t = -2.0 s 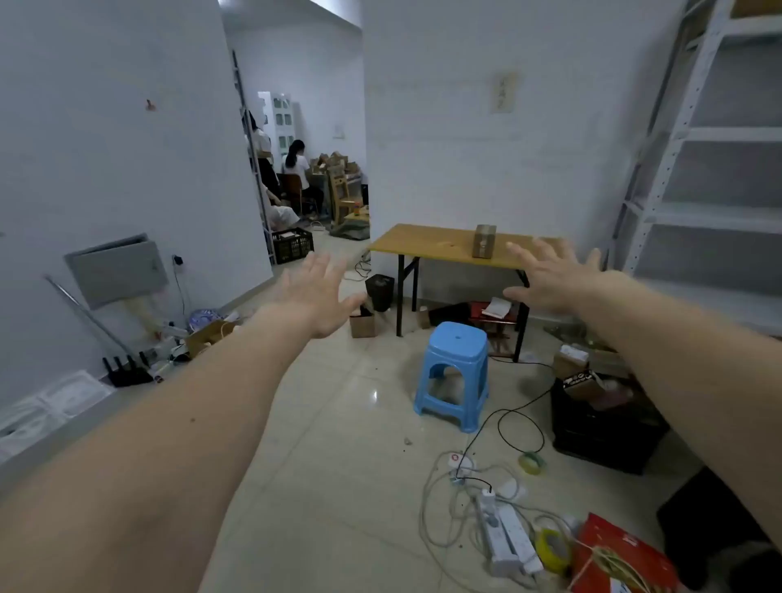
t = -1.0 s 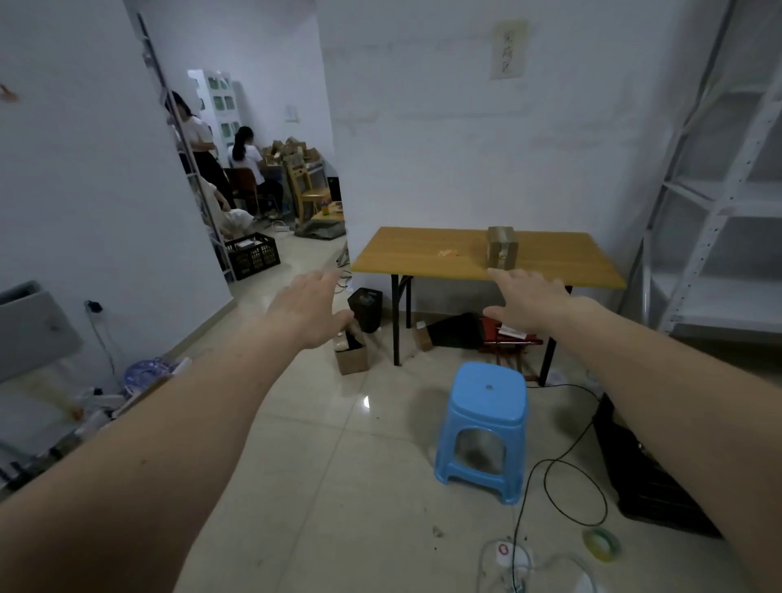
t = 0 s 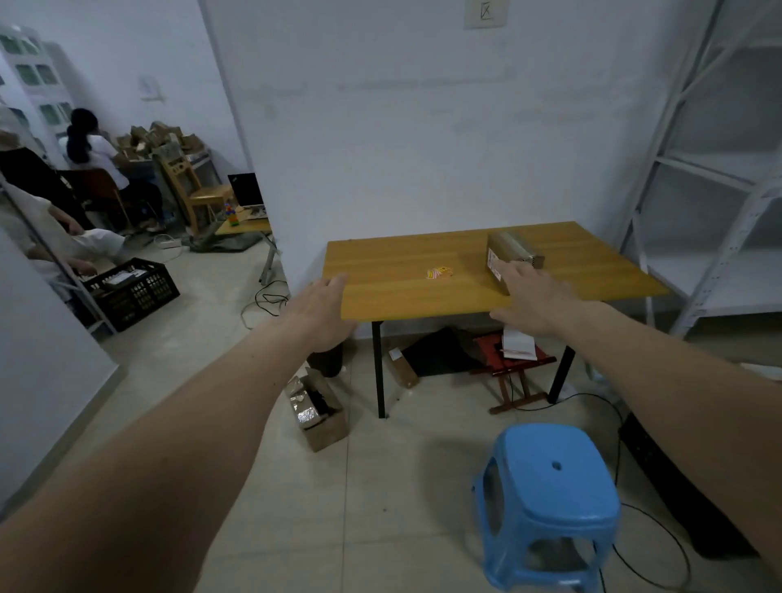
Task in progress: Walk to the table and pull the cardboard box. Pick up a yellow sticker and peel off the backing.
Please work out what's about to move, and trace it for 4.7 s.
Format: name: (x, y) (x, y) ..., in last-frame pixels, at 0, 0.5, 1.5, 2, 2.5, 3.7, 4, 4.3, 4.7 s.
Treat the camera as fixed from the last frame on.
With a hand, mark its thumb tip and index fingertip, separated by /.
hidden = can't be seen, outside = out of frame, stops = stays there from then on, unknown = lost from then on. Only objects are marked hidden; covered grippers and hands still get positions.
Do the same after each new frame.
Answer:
left hand: (358, 321)/(345, 268) (379, 237)/(373, 213) (445, 197)/(444, 191) (469, 189)/(469, 183) (483, 193)/(479, 189) (464, 256)/(459, 253) (455, 282)/(448, 277) (446, 280)/(439, 274) (436, 282)/(434, 270)
right hand: (490, 311)/(493, 258) (464, 234)/(473, 197) (503, 191)/(508, 178) (514, 187)/(521, 174) (522, 193)/(525, 183) (493, 249)/(492, 245) (477, 285)/(473, 275) (459, 283)/(456, 271) (442, 271)/(441, 265)

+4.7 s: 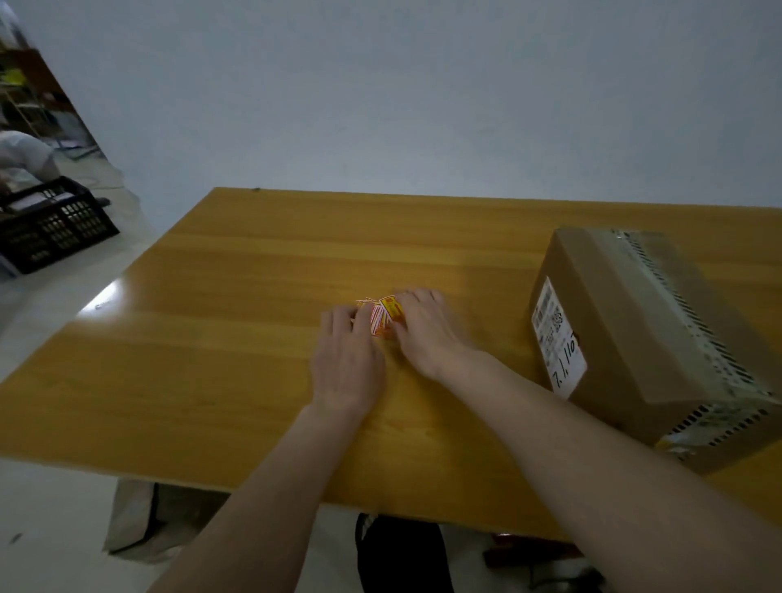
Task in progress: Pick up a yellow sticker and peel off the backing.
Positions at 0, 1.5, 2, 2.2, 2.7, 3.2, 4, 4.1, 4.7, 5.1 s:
taped cardboard box: (648, 345) (648, 345) (648, 345) (648, 345) (648, 345) (648, 345) (652, 359) (637, 346) (600, 291) (604, 293)
yellow fragile sticker: (391, 307) (403, 335) (407, 341) (414, 362) (440, 357) (450, 392) (603, 452) (592, 430) (560, 368) (554, 370)
yellow fragile sticker: hidden hidden (399, 333) (403, 334) (402, 335) (403, 354) stops
left hand: (365, 349)/(369, 310) (376, 346)/(380, 316) (404, 342)/(412, 354) (408, 356)/(409, 354) (411, 341)/(392, 337) (460, 407)/(461, 394) (625, 464)/(645, 470) (619, 446)/(631, 438) (572, 367)/(590, 363) (560, 370)/(560, 372)
right hand: (391, 318)/(396, 296) (426, 336)/(420, 331) (424, 352)/(419, 354) (428, 369)/(417, 354) (451, 360)/(464, 325) (472, 405)/(465, 393) (699, 494)/(724, 462) (684, 479)/(699, 443) (626, 387)/(644, 360) (609, 394)/(602, 379)

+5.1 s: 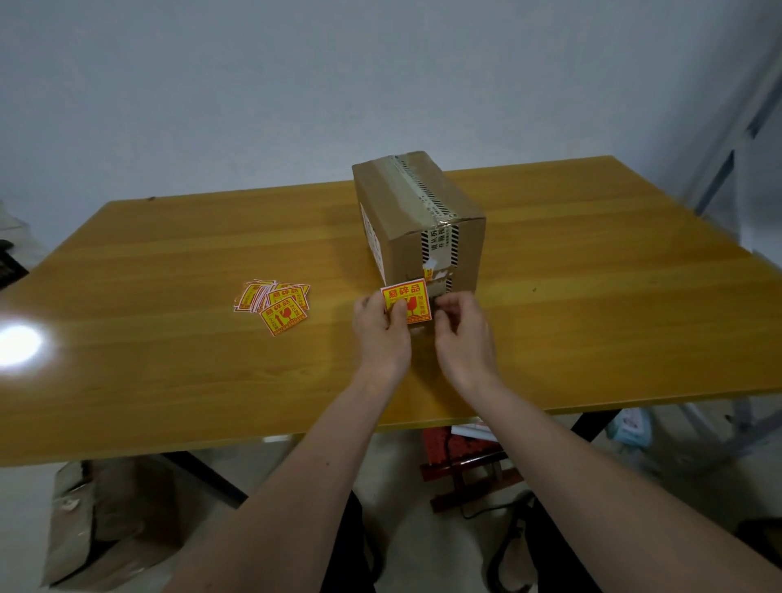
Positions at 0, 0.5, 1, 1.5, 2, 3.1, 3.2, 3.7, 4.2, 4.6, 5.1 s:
yellow fragile sticker: (407, 303) (410, 332) (411, 323) (406, 318) (414, 324) (403, 335) (409, 334) (410, 331) (408, 338) (413, 331) (417, 329)
left hand: (399, 298)/(405, 302) (405, 328)/(410, 321) (409, 330)/(379, 300) (390, 326)/(379, 313) (419, 338)/(389, 301) (405, 339)/(410, 334) (405, 340)/(411, 334) (404, 336)/(408, 324) (405, 337)/(409, 329) (408, 337)/(410, 326) (398, 337)/(403, 328)
right hand: (441, 311)/(436, 301) (425, 314)/(422, 320) (424, 325)/(426, 328) (426, 327)/(419, 319) (432, 318)/(432, 323) (405, 334)/(412, 346) (405, 337)/(415, 349) (414, 334)/(409, 335) (413, 333)/(409, 346) (415, 334)/(406, 341) (433, 310)/(426, 337)

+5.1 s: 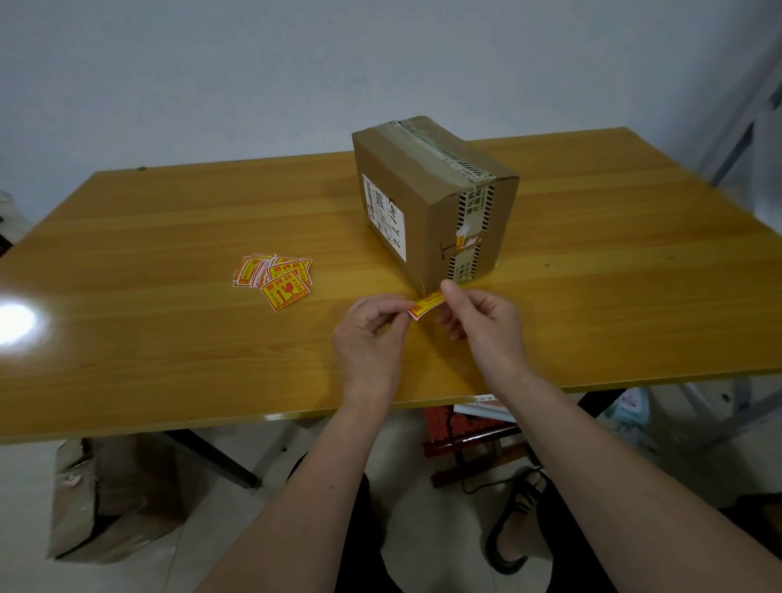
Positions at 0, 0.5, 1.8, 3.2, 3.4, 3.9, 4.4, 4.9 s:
left hand: (408, 313)/(414, 303) (426, 328)/(427, 298) (425, 312)/(431, 307) (414, 306)/(417, 300) (409, 304)/(411, 300) (421, 313)/(424, 303) (419, 318)/(424, 306) (420, 319)/(423, 309)
right hand: (445, 284)/(437, 313) (439, 291)/(445, 314) (422, 312)/(424, 304) (437, 304)/(429, 296) (436, 305)/(436, 293) (437, 307)/(436, 299) (427, 315)/(422, 304) (416, 318)/(422, 305)

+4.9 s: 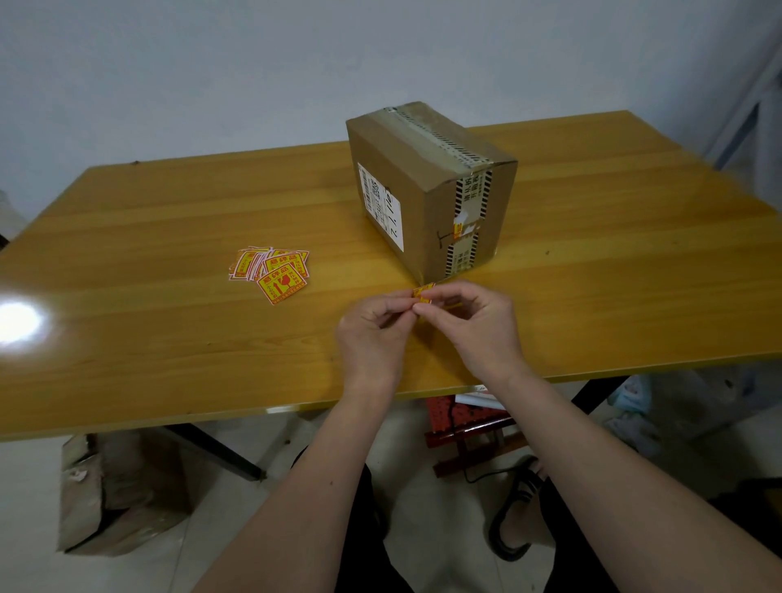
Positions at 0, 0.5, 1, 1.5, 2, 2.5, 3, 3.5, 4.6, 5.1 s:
right hand: (413, 308)/(420, 295) (429, 297)/(422, 287) (424, 296)/(424, 292) (425, 294)/(428, 286) (421, 298)/(425, 288) (426, 296)/(428, 285) stops

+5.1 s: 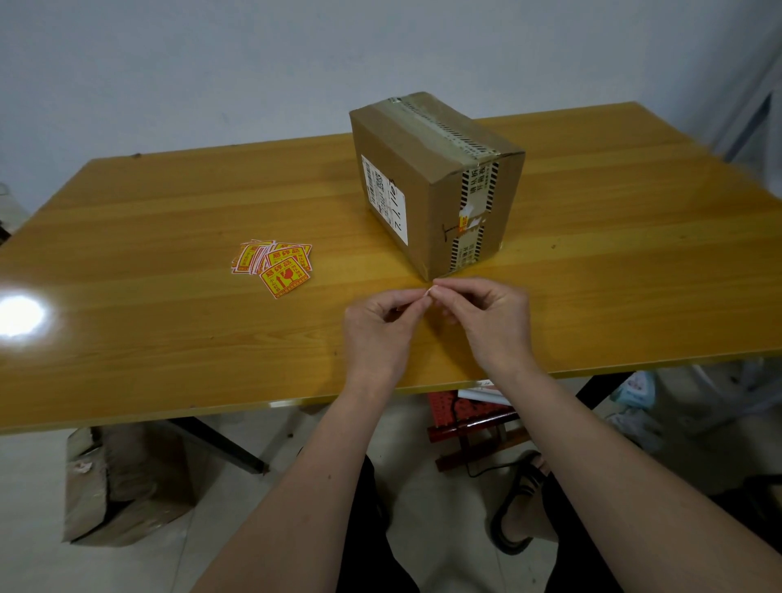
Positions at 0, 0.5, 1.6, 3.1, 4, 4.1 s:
yellow fragile sticker: (429, 290) (431, 288) (413, 285) (432, 284) (415, 280) (411, 280)
left hand: (432, 297)/(438, 289) (426, 298)/(430, 287) (417, 300)/(426, 286) (425, 292)/(427, 292) (395, 282)/(400, 281) (392, 282)/(396, 280)
right hand: (432, 289)/(434, 280) (431, 292)/(436, 280) (430, 299)/(428, 300) (439, 302)/(440, 303) (448, 297)/(449, 298) (448, 298)/(449, 298)

